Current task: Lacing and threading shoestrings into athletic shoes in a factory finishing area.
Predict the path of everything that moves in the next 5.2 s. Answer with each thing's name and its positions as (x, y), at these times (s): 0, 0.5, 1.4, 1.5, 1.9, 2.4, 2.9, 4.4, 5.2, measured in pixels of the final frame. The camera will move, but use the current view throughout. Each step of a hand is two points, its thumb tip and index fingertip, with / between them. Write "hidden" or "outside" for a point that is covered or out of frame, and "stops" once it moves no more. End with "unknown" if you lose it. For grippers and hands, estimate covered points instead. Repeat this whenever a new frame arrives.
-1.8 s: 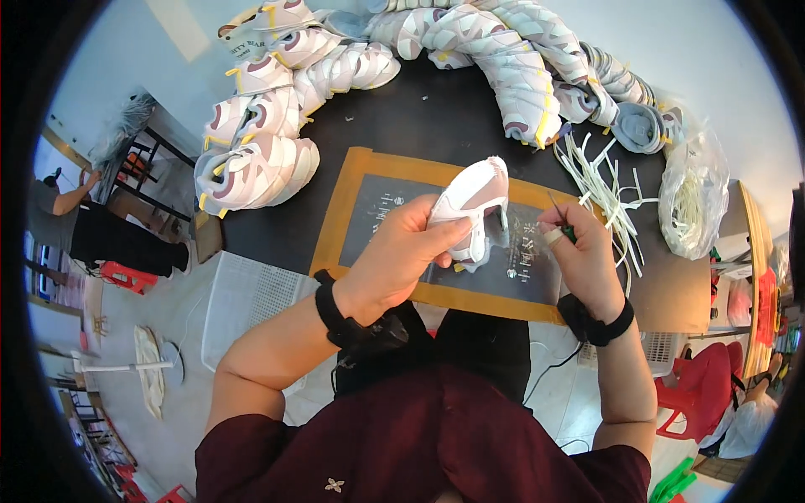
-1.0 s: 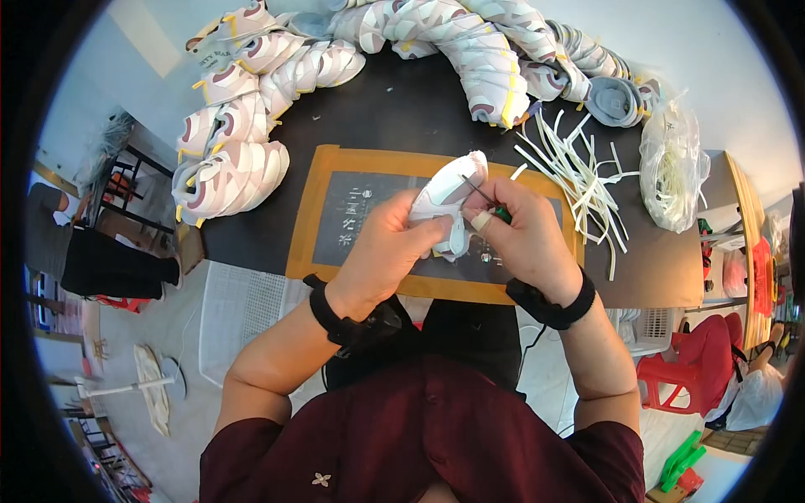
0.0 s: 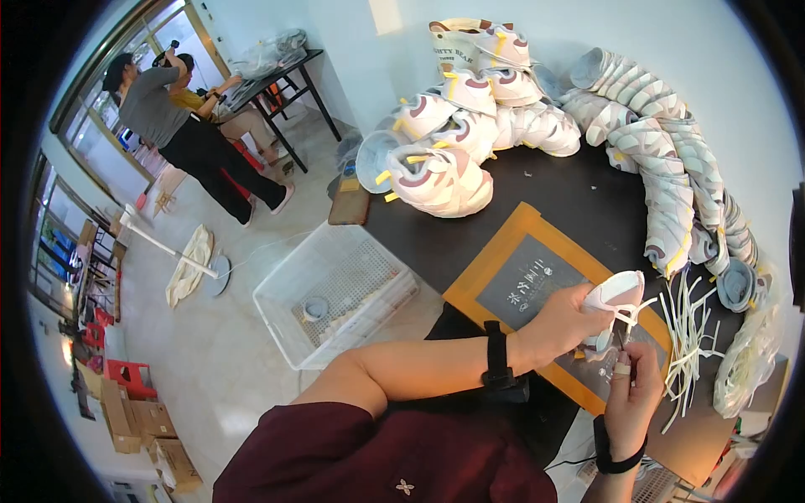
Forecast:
white and pink shoe upper: (614, 304) (607, 301) (603, 314) (601, 313) (599, 315) (591, 311) (593, 302) stops
green-handled lacing awl: (624, 352) (622, 354) (602, 347) (602, 346) (602, 337) hidden hidden hidden hidden
white flat shoelace: (628, 311) (623, 313) (619, 326) (618, 326) (638, 305) (632, 302) (631, 295) (618, 273) (629, 275)
left hand: (612, 316)/(613, 306) (599, 324)/(600, 313) (592, 334)/(595, 317) (589, 334)/(592, 319) (587, 330)/(592, 320) (573, 328)/(578, 316) (577, 315)/(584, 306) (579, 315)/(585, 309) (579, 306)/(584, 297)
right hand: (628, 360)/(628, 354) (622, 369)/(623, 352) (604, 362)/(605, 348) (604, 363)/(608, 349) (607, 353)/(608, 341) (586, 344)/(588, 337) (588, 333)/(587, 323) (576, 332)/(577, 321) (588, 321)/(581, 319)

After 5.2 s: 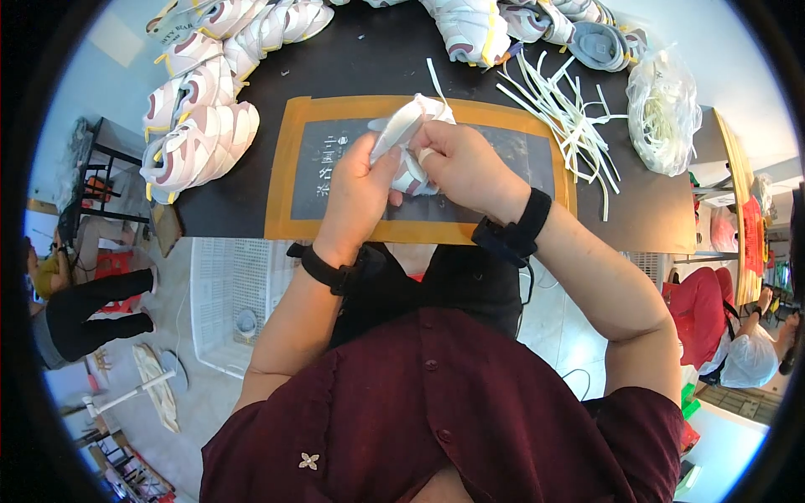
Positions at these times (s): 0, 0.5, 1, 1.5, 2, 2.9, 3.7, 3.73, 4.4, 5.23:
white and pink shoe upper: (411, 136) (412, 133) (411, 133) (411, 132) (435, 164) (412, 170) (403, 179) (403, 179) (402, 188) (414, 183)
green-handled lacing awl: hidden hidden hidden hidden (487, 122) hidden (457, 182) (457, 183) (458, 190) hidden
white flat shoelace: (436, 86) (438, 99) (438, 99) (434, 83) (452, 97) hidden (441, 186) (440, 186) (431, 180) (424, 252)
left hand: (398, 150)/(403, 137) (395, 148)/(401, 137) (394, 149)/(400, 141) (403, 159)/(408, 148) (426, 177)/(436, 160) (407, 225)/(421, 213) (401, 229)/(425, 216) (402, 231)/(427, 217) (404, 240)/(417, 236) (388, 228)/(410, 210)
right hand: (424, 157)/(417, 160) (426, 159)/(414, 157) (425, 158)/(413, 153) (419, 155)/(416, 157) (448, 138)/(459, 128) (448, 196)/(445, 184) (433, 204)/(427, 195) (431, 205)/(426, 197) (431, 196)/(433, 194) (472, 145)/(459, 149)

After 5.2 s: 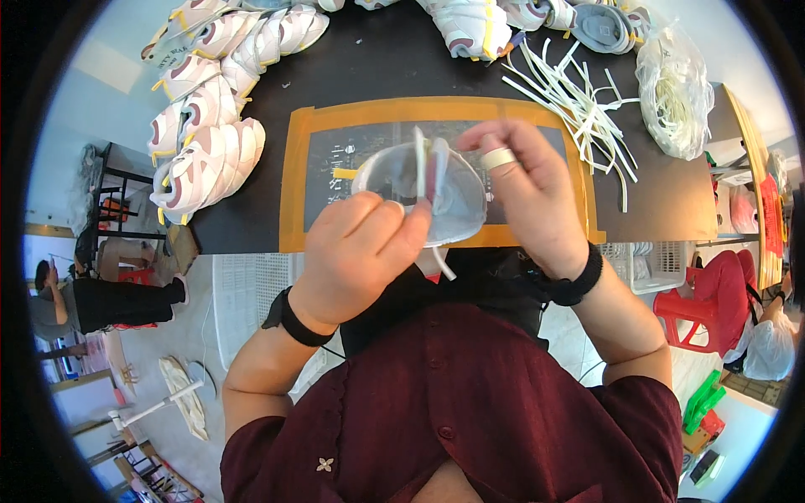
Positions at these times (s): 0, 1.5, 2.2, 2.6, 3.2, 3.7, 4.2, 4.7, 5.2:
white and pink shoe upper: (425, 189) (380, 182) (387, 181) (401, 213) (373, 138) (352, 121) (362, 118) (369, 142) (431, 236)
green-handled lacing awl: hidden (471, 163) (489, 146) (468, 135) (458, 111) (473, 153) (433, 185) (485, 194) (491, 145)
white flat shoelace: (440, 259) (410, 168) (411, 166) (429, 233) (425, 132) (416, 122) (400, 150) (412, 157) (470, 228)
left hand: (403, 236)/(423, 217) (342, 187)/(364, 172) (343, 181)/(377, 161) (366, 199)/(380, 188) (434, 234)/(389, 137) (363, 174)/(361, 129) (362, 163)/(371, 129) (349, 189)/(352, 149) (372, 294)/(415, 228)
right hand: (481, 146)/(468, 151) (443, 172)/(452, 193) (479, 154)/(463, 166) (454, 155)/(445, 146) (439, 122)/(425, 115) (463, 165)/(438, 173) (418, 200)/(393, 204) (474, 172)/(464, 175) (461, 158)/(459, 156)

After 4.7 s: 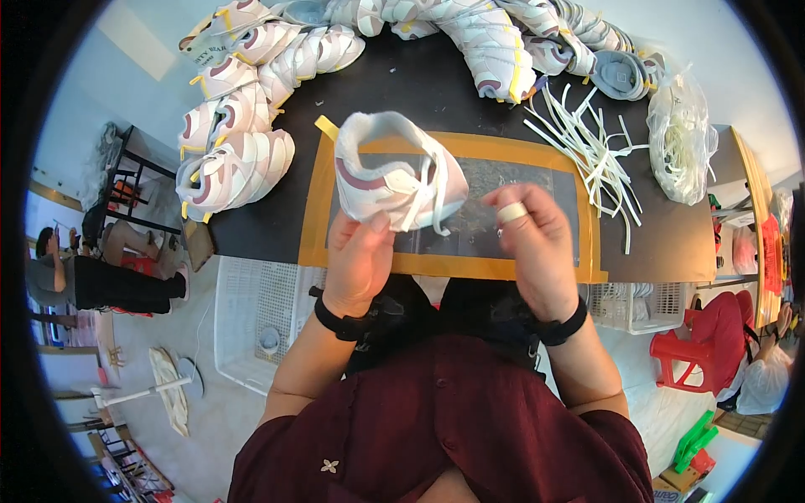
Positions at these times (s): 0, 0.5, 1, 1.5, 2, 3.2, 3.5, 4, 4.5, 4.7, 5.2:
white and pink shoe upper: (396, 171) (447, 263) (428, 221) (446, 229) (441, 226) (390, 181) (368, 163) (413, 218) (419, 195) (420, 197) (426, 210)
green-handled lacing awl: (499, 229) (508, 184) (534, 207) (465, 234) (458, 238) (474, 121) (476, 152) (477, 223) (434, 246) (430, 246) (484, 234)
white flat shoelace: (435, 189) (483, 258) (454, 205) (465, 204) (473, 194) (442, 165) (421, 184) (415, 249) (421, 258) (422, 258) (450, 230)
left hand: (374, 213)/(380, 175) (389, 311)/(432, 255) (400, 209)/(417, 194) (433, 230)/(450, 210) (432, 217)/(443, 199) (345, 250)/(378, 168) (358, 199)/(369, 158) (398, 235)/(417, 202) (423, 229)/(428, 193) (423, 224)/(429, 194) (420, 229)/(427, 203)
right hand: (491, 208)/(482, 210) (480, 194)/(478, 192) (491, 201)/(495, 184) (469, 241)/(465, 226) (463, 244)/(459, 229) (467, 140)/(436, 142) (457, 179)/(451, 191) (457, 239)/(451, 224) (449, 255)/(439, 239) (450, 254)/(435, 238) (477, 247)/(476, 229)

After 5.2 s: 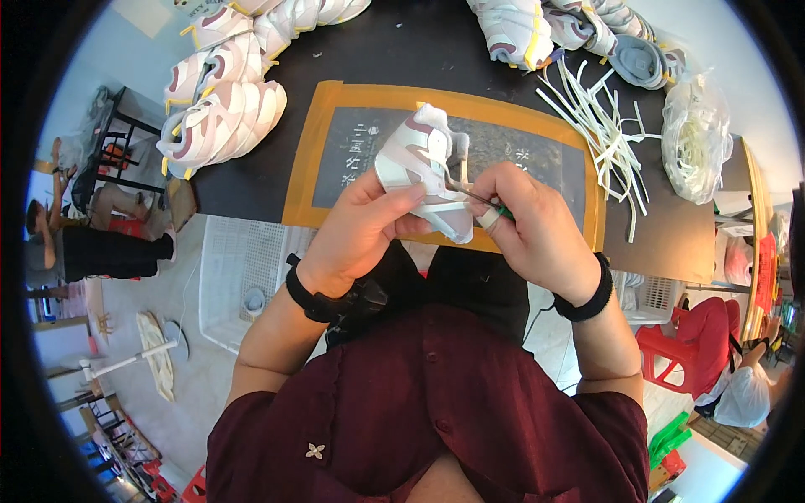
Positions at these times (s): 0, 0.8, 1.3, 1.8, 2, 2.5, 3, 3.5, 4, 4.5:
white and pink shoe upper: (425, 171) (419, 180) (418, 178) (411, 174) (411, 170) (412, 170) (409, 168) (413, 168) (409, 160) (412, 160)
green-handled lacing awl: (488, 202) (495, 187) (494, 189) (515, 170) (459, 215) (454, 215) (448, 213) (450, 203) (433, 185) (431, 182)
white flat shoelace: (450, 195) (444, 200) (446, 199) (467, 194) (470, 193) (469, 193) (467, 193) (472, 184) (437, 171) (442, 164)
left hand: (418, 191)/(427, 164) (425, 217)/(427, 171) (429, 210)/(429, 176) (425, 203)/(421, 174) (432, 207)/(428, 178) (432, 214)/(428, 181) (427, 211)/(423, 179) (426, 213)/(424, 176) (419, 197)/(416, 166) (418, 195)/(421, 176)
right hand: (479, 216)/(479, 196) (457, 198)/(458, 199) (458, 197)/(460, 198) (499, 194)/(504, 187) (477, 230)/(471, 215) (472, 239)/(460, 214) (465, 237)/(456, 215) (472, 230)/(463, 208) (450, 202)/(456, 189) (436, 198)/(437, 187)

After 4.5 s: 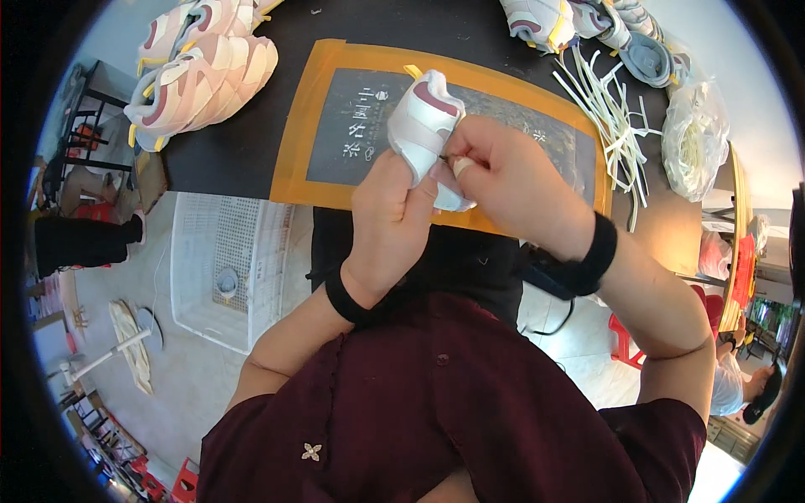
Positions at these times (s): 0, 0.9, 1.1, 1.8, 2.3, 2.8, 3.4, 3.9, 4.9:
white and pink shoe upper: (425, 132) (429, 129) (426, 134) (430, 177) (432, 172) (424, 170) (425, 176) (423, 175) (410, 173)
green-handled lacing awl: (445, 158) (451, 164) (452, 165) (497, 157) (485, 151) (489, 155) (491, 145) (488, 168) (488, 200)
white flat shoelace: (460, 140) (472, 128) (453, 157) (463, 193) (465, 178) (464, 206) (467, 204) (464, 208) (437, 199)
left hand: (431, 173)/(433, 151) (429, 170)/(433, 149) (423, 161)/(426, 142) (422, 182)/(434, 151) (431, 166)/(423, 131) (416, 177)/(417, 132) (415, 165)/(423, 128) (411, 164)/(420, 130) (387, 157)/(399, 124)
right hand: (451, 176)/(451, 164) (463, 181)/(467, 165) (482, 199)/(486, 182) (471, 171)/(462, 156) (456, 174)/(445, 168) (472, 165)/(461, 147) (465, 154)/(449, 150) (454, 176)/(446, 168) (457, 207)/(460, 194)

